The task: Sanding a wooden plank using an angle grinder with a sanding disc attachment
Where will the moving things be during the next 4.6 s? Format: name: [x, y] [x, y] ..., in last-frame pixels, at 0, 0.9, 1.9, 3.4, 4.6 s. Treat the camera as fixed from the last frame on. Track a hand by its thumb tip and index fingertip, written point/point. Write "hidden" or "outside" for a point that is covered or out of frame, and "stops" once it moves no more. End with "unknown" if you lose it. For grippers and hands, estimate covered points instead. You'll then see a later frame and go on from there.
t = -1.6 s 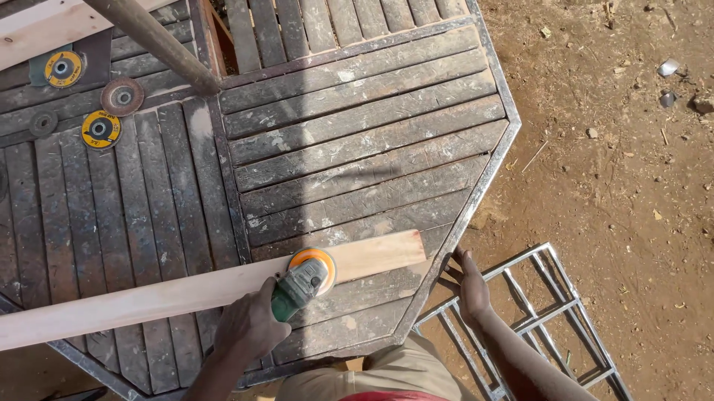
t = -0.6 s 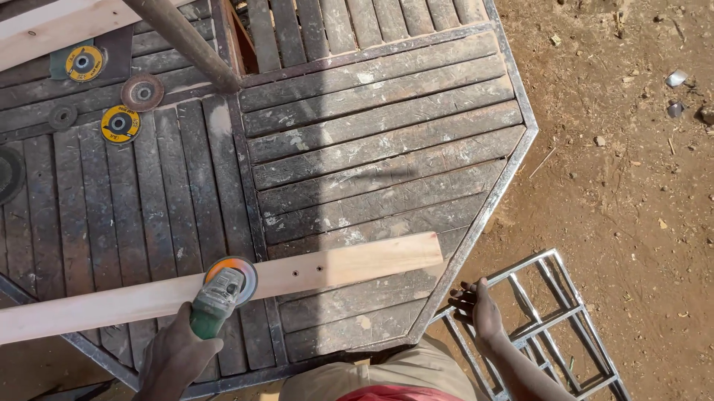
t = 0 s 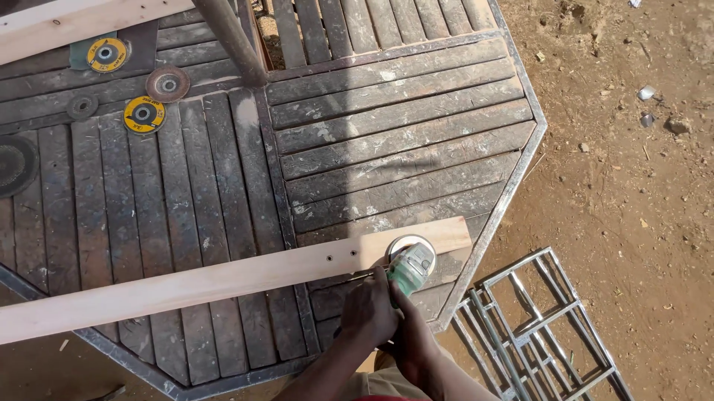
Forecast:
green angle grinder: [405, 274] [279, 323] [412, 264] [249, 300] [180, 307]
long pale wooden plank with drilled holes: [212, 283] [224, 288] [254, 281] [217, 285] [179, 294]
left hand: [393, 305]/[383, 280] [211, 316]/[196, 260] [211, 304]/[198, 259] [198, 302]/[183, 247] [64, 281]/[51, 263]
right hand: [390, 285]/[366, 296] [268, 303]/[271, 319] [431, 233]/[418, 246] [232, 264]/[244, 290] [152, 268]/[171, 292]

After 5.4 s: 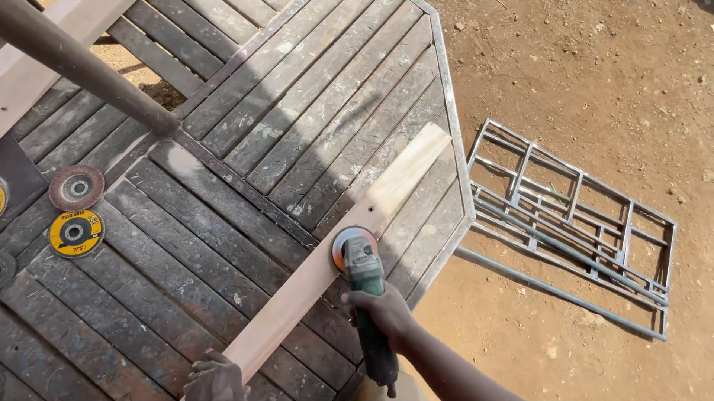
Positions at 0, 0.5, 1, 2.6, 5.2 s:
green angle grinder: [367, 294] [415, 219] [413, 241] outside [238, 394]
long pale wooden plank with drilled holes: [292, 301] [299, 292] [305, 284] [228, 363] hidden
right hand: [343, 299]/[355, 299] [400, 213]/[401, 222] [405, 230]/[404, 242] outside [200, 391]/[226, 383]

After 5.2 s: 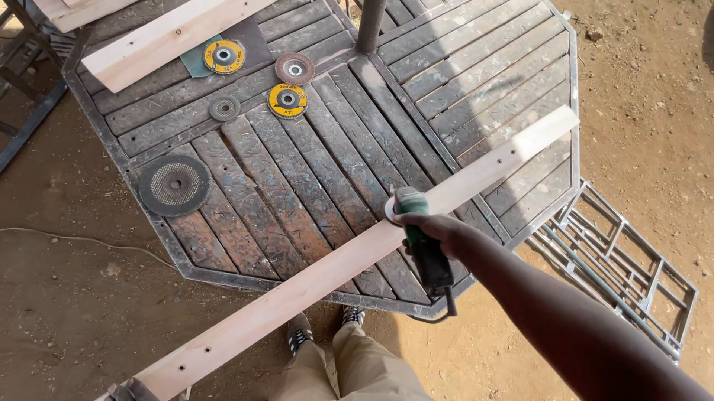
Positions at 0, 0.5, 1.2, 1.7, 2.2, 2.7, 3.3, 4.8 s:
green angle grinder: [421, 236] [371, 264] [446, 218] [247, 349] outside outside [386, 284] outside
long pale wooden plank with drilled holes: hidden hidden [298, 286] [165, 373] outside [183, 366] [267, 294] [245, 299]
right hand: [397, 223]/[403, 231] [340, 263]/[357, 269] [419, 205]/[429, 219] [209, 353]/[236, 353] outside outside [361, 278]/[375, 284] outside

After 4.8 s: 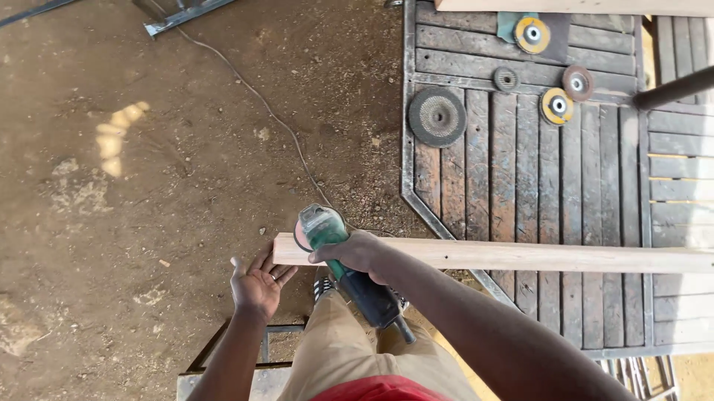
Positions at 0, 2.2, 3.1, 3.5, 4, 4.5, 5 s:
green angle grinder: [345, 265] [529, 325] [453, 311] [510, 299] [363, 290] [429, 290] [304, 299]
long pale wooden plank with drilled holes: [496, 256] [533, 252] [583, 266] [556, 260] stops
left hand: [235, 259]/[271, 242] [273, 209]/[268, 234] [372, 241]/[352, 242] [464, 355]/[450, 309] [322, 338]/[313, 310] [386, 333]/[386, 299] [304, 357]/[296, 320]
right hand: [313, 258]/[327, 259] [515, 309]/[518, 316] [435, 305]/[440, 307] [506, 278]/[500, 285] [353, 278]/[358, 289] [412, 275]/[412, 283] [279, 302]/[293, 301]

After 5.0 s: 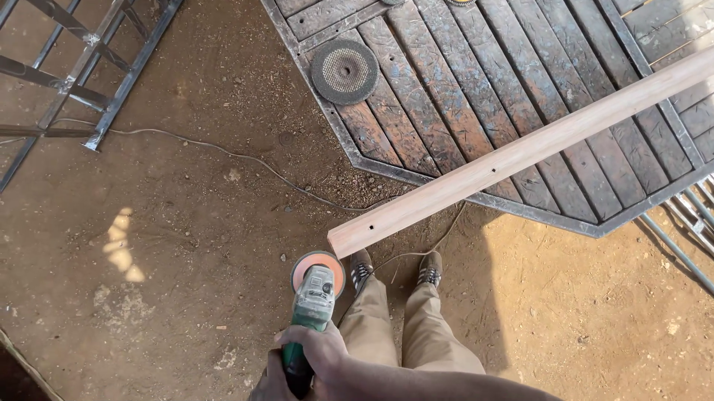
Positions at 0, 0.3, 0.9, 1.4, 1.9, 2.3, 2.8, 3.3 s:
green angle grinder: [309, 319] [384, 296] [316, 322] [430, 256] [304, 304] [433, 260] [472, 261] [630, 161]
long pale wooden plank with drilled holes: [541, 143] [541, 143] [541, 143] [541, 143] [541, 143] [541, 143] [564, 130] [558, 131]
left hand: [340, 367]/[317, 338] [371, 363]/[353, 331] [338, 375]/[312, 338] [416, 312]/[399, 276] [350, 362]/[317, 348] [428, 326]/[402, 300] [348, 258]/[334, 225] [352, 259]/[335, 224]
right hand: [278, 337]/[294, 328] [354, 309]/[358, 304] [289, 347]/[302, 338] [409, 258]/[406, 260] [277, 329]/[294, 310] [414, 255]/[417, 257] [444, 259]/[454, 265] [616, 144]/[610, 154]

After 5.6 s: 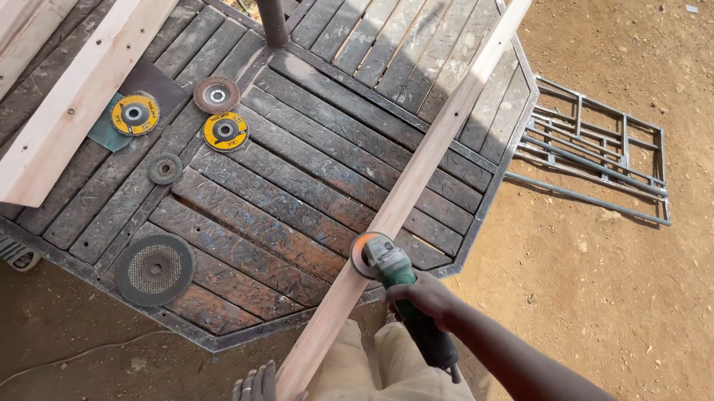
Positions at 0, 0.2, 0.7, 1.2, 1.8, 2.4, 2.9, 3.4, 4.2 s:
green angle grinder: [404, 293] [444, 204] [422, 315] [482, 178] [454, 214] [414, 316] [488, 176] [438, 287] [475, 225]
long pale wooden plank with drilled holes: [402, 198] [395, 211] [397, 210] [398, 204] [392, 218] [396, 214] [399, 217] [400, 202] [404, 208]
left hand: [308, 382]/[276, 355] [324, 363]/[294, 333] [324, 357]/[298, 341] [321, 356]/[293, 338] [323, 354]/[295, 336] [320, 357]/[297, 339] [342, 337]/[306, 332] [349, 320]/[326, 306] [344, 336]/[312, 329]
right hand: [384, 298]/[391, 294] [421, 197]/[427, 202] [409, 330]/[412, 313] [462, 185]/[467, 184] [437, 220]/[439, 219] [409, 336]/[406, 318] [465, 176]/[467, 179] [430, 308]/[431, 289] [457, 231]/[463, 226]

